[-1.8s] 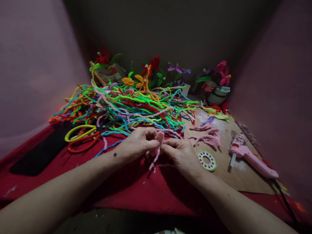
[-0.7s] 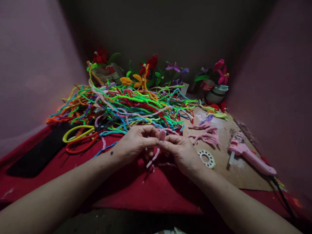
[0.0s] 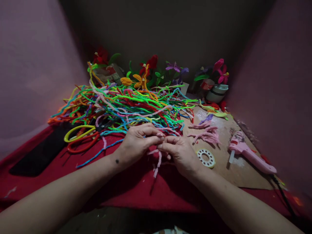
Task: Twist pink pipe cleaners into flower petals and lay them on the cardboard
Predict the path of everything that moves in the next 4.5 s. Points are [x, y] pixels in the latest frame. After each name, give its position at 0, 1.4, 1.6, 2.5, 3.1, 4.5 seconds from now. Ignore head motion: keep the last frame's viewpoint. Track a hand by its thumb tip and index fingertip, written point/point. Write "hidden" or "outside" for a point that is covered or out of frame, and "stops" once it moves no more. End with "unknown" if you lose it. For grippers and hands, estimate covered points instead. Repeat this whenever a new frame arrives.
pink pipe cleaner petal: [160, 144] [162, 141] [162, 141] [166, 137] [171, 132] [168, 135]
left hand: [164, 139]/[165, 141] [164, 138]/[164, 142] [165, 138]/[163, 143] [164, 139]/[160, 145] [169, 144]/[165, 148] [165, 137]/[164, 138]
right hand: [159, 147]/[164, 153] [163, 141]/[164, 153] [163, 139]/[165, 152] [164, 138]/[168, 147] [168, 133]/[169, 139] [164, 137]/[162, 142]

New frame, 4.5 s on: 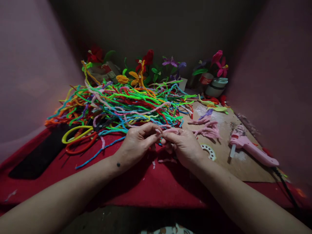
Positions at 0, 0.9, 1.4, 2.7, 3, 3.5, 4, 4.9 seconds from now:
pink pipe cleaner petal: [167, 131] [167, 133] [168, 134] [169, 136] [170, 133] [168, 129] [198, 112] hidden
left hand: [163, 134]/[162, 135] [161, 136]/[160, 139] [162, 136]/[161, 144] [161, 141]/[160, 152] [163, 140]/[160, 146] [163, 141]/[159, 147] [192, 122]/[185, 127] [207, 130]/[192, 133]
right hand: [163, 134]/[161, 139] [161, 136]/[163, 144] [166, 136]/[165, 139] [165, 139]/[163, 143] [166, 136]/[164, 141] [167, 127]/[162, 132] [150, 160]/[162, 164] [146, 163]/[158, 163]

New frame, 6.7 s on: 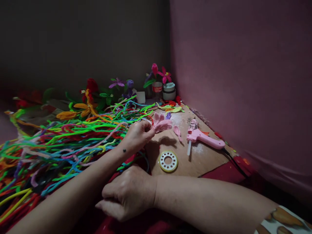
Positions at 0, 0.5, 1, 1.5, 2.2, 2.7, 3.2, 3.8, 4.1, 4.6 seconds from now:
bunch of pink petals: [161, 123] [159, 121] [160, 117] [162, 119] [161, 122] [170, 130] [171, 134] stops
left hand: [157, 130]/[151, 136] [156, 126]/[152, 133] [160, 121]/[157, 127] [159, 126]/[157, 129] [160, 131]/[156, 137] [164, 134]/[161, 137] [161, 136]/[160, 140] [161, 137]/[159, 142] [165, 138]/[160, 143] [159, 139]/[158, 141]
right hand: [97, 210]/[114, 203] [96, 212]/[112, 204] [96, 211]/[110, 204] [96, 212]/[112, 203] [97, 211]/[113, 204] [97, 214]/[113, 206] [97, 215]/[111, 207] [95, 216]/[109, 207] [95, 215]/[109, 207] [95, 217]/[113, 208]

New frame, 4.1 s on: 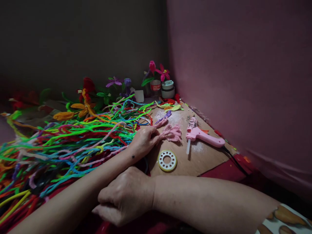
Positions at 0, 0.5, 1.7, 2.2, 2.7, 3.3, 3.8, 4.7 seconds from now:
pile of colorful pipe cleaners: [65, 142] [65, 142] [65, 142] [65, 142] [65, 142] [69, 151] [67, 146] [74, 149]
left hand: [164, 137]/[159, 142] [157, 139]/[157, 140] [138, 172]/[141, 171] [76, 160]/[84, 159] [40, 162]/[52, 158] [78, 156]/[84, 149] [74, 131]/[75, 121] [75, 143]/[80, 135]

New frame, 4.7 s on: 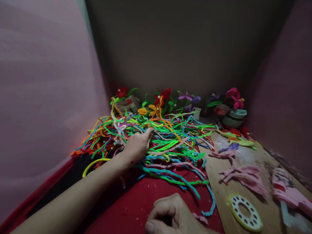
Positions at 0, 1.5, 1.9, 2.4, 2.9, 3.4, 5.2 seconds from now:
left hand: [150, 136]/[152, 130] [154, 147]/[157, 144] [144, 139]/[153, 134] [135, 130]/[137, 130] [133, 126]/[135, 125] [131, 128]/[132, 129] unknown
right hand: [147, 229]/outside [148, 232]/outside [149, 230]/outside [147, 229]/outside [146, 229]/outside [147, 228]/outside [202, 153]/[189, 142]

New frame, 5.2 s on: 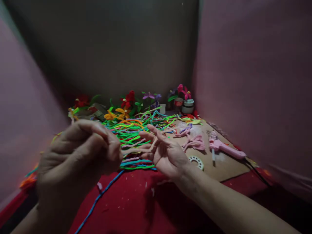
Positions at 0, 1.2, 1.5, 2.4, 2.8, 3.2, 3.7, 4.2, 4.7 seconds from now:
long pink pipe cleaner: [136, 151] [118, 145] [100, 139] [138, 151] [144, 91] [128, 121] [118, 150] [111, 156] [112, 157]
right hand: [155, 134]/[146, 129] [157, 133]/[152, 132] [154, 123]/[148, 123] [146, 147]/[145, 149] [166, 116]/[165, 119] [147, 135]/[152, 138] [140, 159]/[138, 166] [138, 170]/[138, 180] [138, 175]/[137, 186]

